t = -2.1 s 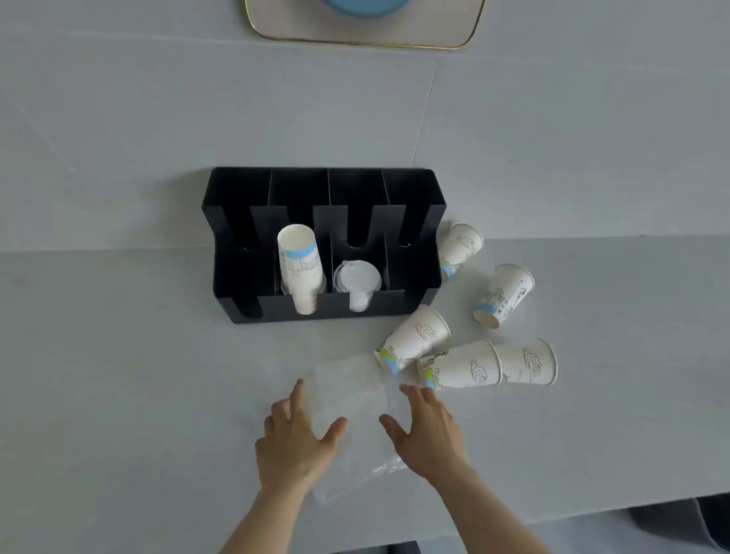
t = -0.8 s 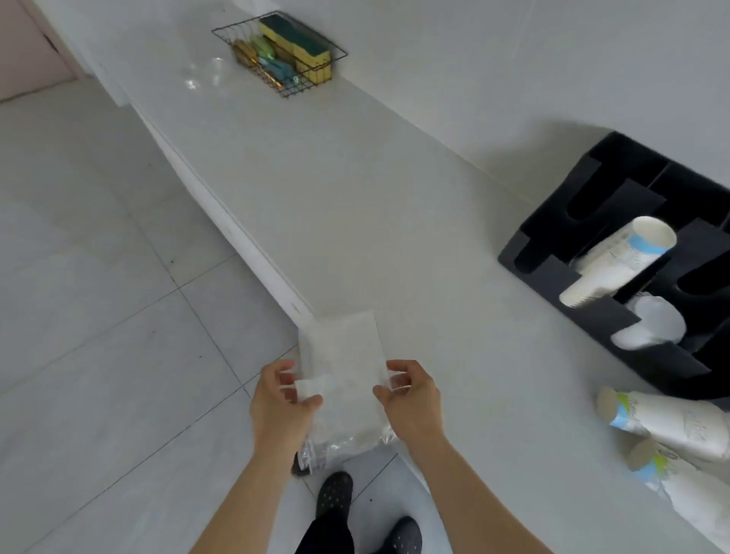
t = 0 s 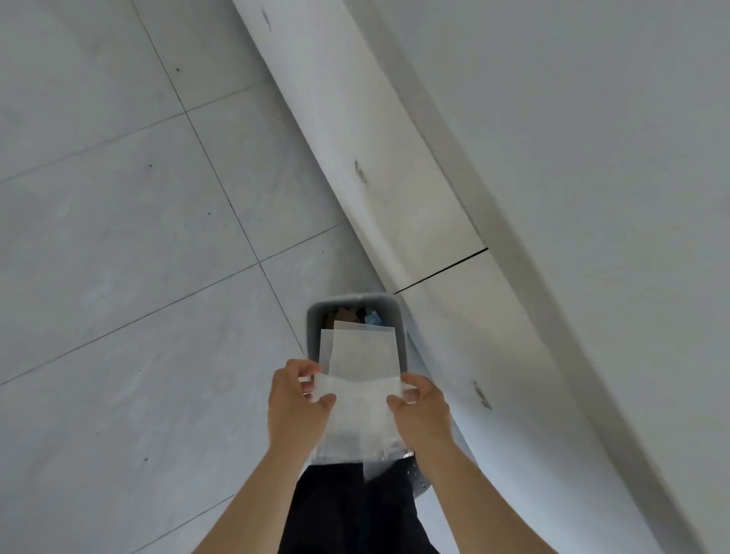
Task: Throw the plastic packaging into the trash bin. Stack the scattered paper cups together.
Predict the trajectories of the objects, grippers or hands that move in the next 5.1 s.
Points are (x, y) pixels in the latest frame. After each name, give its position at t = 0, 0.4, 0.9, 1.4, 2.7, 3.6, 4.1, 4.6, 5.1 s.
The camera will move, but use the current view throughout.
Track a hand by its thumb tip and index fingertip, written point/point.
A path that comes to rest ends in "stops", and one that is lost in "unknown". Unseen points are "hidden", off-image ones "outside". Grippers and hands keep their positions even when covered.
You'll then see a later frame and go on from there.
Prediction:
clear plastic packaging: (358, 394) (358, 367) (349, 341) (349, 341) hidden hidden hidden hidden hidden
left hand: (332, 396)/(320, 368) (342, 380)/(332, 352) (346, 346)/(316, 307) (311, 312)/(262, 196) unknown
right hand: (392, 396)/(400, 374) (384, 366)/(408, 348) (368, 359)/(396, 315) (339, 331)/(388, 219) unknown

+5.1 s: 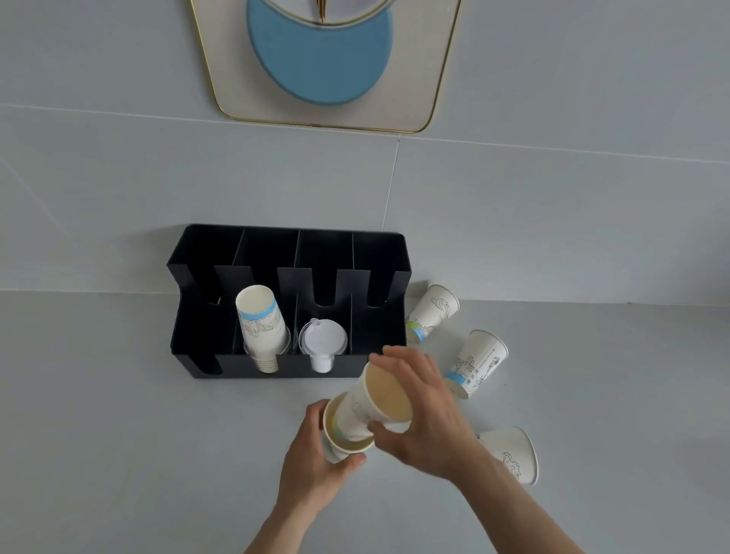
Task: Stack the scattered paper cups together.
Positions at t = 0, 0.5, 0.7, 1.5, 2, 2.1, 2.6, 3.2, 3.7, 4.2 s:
white printed paper cup: (342, 434) (344, 444) (352, 439) (372, 437) (371, 436) (373, 435) (380, 427) (406, 414) (409, 421) (403, 436)
white printed paper cup: (373, 402) (356, 423) (361, 418) (377, 418) hidden hidden hidden hidden hidden hidden
white printed paper cup: (510, 456) (510, 456) (510, 456) (450, 365) (385, 397) (379, 412) (385, 408) (411, 400) (415, 406) hidden
white paper cup with blue band: (477, 362) (477, 362) (477, 362) (477, 362) (477, 362) (477, 362) (477, 362) (476, 364) (462, 364) (422, 394)
left hand: (366, 462)/(340, 409) (369, 463)/(345, 392) (379, 455)/(348, 392) (395, 455)/(364, 388) (388, 451)/(358, 388) (388, 452)/(358, 388) (399, 444)/(367, 378) (421, 435)/(391, 375) (426, 442)/(396, 379) (425, 455)/(389, 387)
right hand: (369, 424)/(371, 358) (344, 459)/(358, 381) (388, 427)/(404, 384) (480, 378)/(481, 374) (400, 422)/(398, 416) (392, 436)/(387, 419) (428, 402)/(437, 385) (485, 355)/(502, 346) (485, 364)/(490, 373) (436, 417)/(449, 394)

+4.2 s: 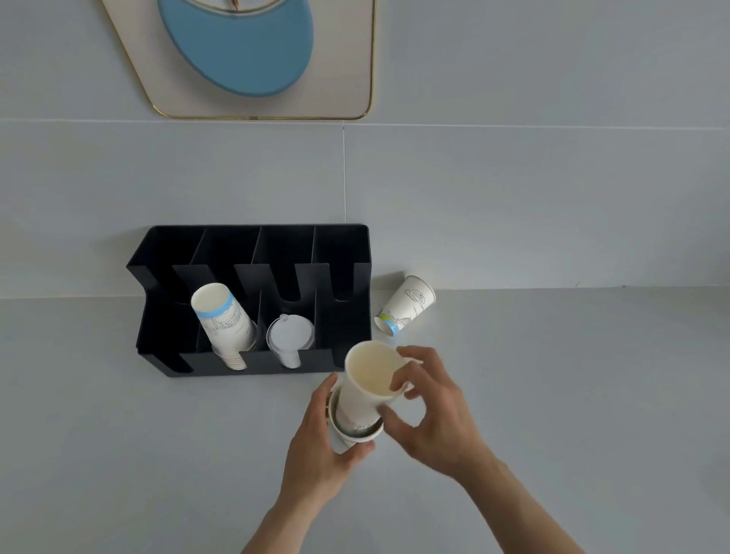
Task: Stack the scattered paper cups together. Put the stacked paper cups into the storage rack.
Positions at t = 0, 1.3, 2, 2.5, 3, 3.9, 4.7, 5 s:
white printed paper cup: (354, 430) (353, 400) (350, 409) (334, 430) (328, 433) (330, 413) (335, 331) (339, 339)
white paper cup with blue band: (370, 386) (360, 371) (357, 380) hidden hidden hidden hidden hidden
white printed paper cup: (405, 305) (405, 305) (426, 310) (348, 380) (334, 404) (327, 382) (336, 298) (339, 308)
left hand: (378, 448)/(341, 380) (376, 417)/(340, 359) (378, 419)/(340, 358) (366, 437)/(324, 369) (355, 440)/(317, 371) (316, 403)/(312, 374) (325, 304)/(313, 288) (329, 315)/(320, 300)
right hand: (381, 409)/(395, 386) (418, 305)/(434, 292) (449, 302)/(460, 322) (347, 410)/(370, 372) (333, 440)/(348, 376) (356, 381)/(349, 367) (365, 291)/(359, 283) (366, 302)/(361, 294)

